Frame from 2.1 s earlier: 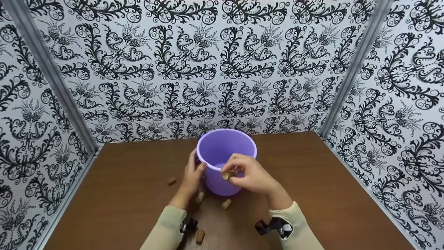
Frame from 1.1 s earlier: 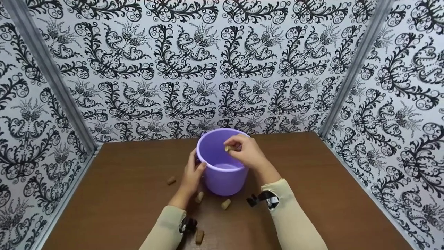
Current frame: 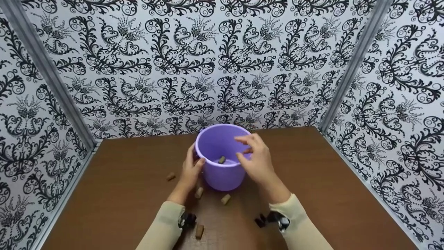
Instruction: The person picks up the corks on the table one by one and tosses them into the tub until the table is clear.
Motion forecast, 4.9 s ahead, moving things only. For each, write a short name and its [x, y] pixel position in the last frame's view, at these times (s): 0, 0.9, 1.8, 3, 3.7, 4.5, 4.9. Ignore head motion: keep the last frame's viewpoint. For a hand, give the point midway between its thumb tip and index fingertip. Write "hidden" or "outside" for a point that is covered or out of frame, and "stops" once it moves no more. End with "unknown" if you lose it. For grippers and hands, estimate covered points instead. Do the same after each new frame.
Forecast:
tan cork: [225, 199] [225, 199] [225, 199] [224, 202] [224, 204] [221, 209] [222, 205]
right hand: [237, 148] [226, 185] [221, 197] [224, 205] [223, 206] [220, 212] [221, 209]

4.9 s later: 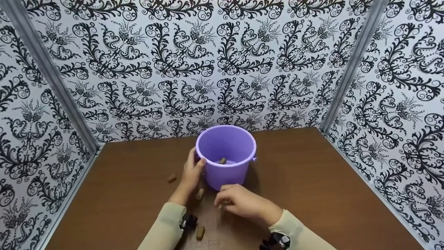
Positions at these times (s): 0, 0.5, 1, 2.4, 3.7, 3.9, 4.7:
tan cork: [222, 205] [222, 196] [227, 181] [231, 145] hidden hidden hidden
right hand: [221, 209] [222, 201] [226, 186] [232, 149] [233, 142] [238, 141] [258, 137]

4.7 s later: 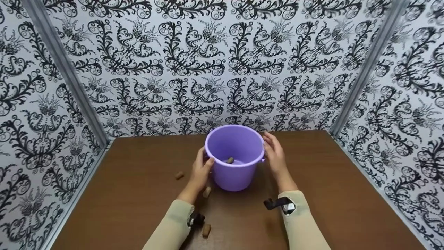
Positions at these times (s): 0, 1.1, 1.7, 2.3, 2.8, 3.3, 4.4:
left hand: [212, 153] [212, 153] [201, 146] [184, 156] [181, 163] [182, 186] [179, 211]

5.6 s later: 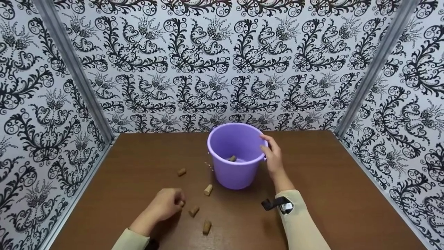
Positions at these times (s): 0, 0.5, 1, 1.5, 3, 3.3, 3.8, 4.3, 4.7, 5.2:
tan cork: [180, 203] [181, 203] [184, 201] [185, 185] [204, 150] [210, 145] [222, 138] [235, 137] [239, 138] [239, 140]
left hand: [184, 207] [184, 207] [188, 203] [188, 188] [207, 153] [213, 147] [224, 141] [237, 140] stops

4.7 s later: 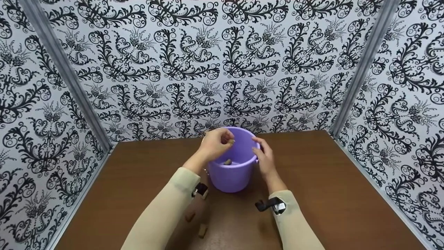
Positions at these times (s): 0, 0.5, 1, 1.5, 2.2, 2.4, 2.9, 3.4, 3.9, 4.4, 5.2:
left hand: [234, 143] [232, 145] [230, 145] [227, 146] [208, 159] [201, 163] [193, 176] [192, 193] [194, 207] [198, 214] [197, 219]

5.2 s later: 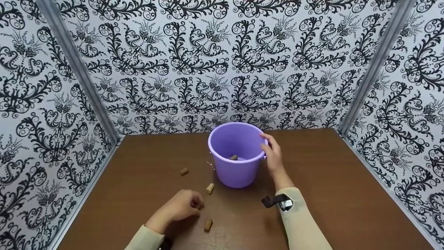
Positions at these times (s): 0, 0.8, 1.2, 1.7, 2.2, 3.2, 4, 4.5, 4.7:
brown cork: [198, 207] [197, 206] [198, 206] [199, 203] [198, 195] [190, 169] [200, 153] [208, 147] [212, 144]
left hand: [203, 213] [199, 211] [199, 210] [200, 206] [199, 199] [195, 174] [205, 159] [215, 153] [219, 150]

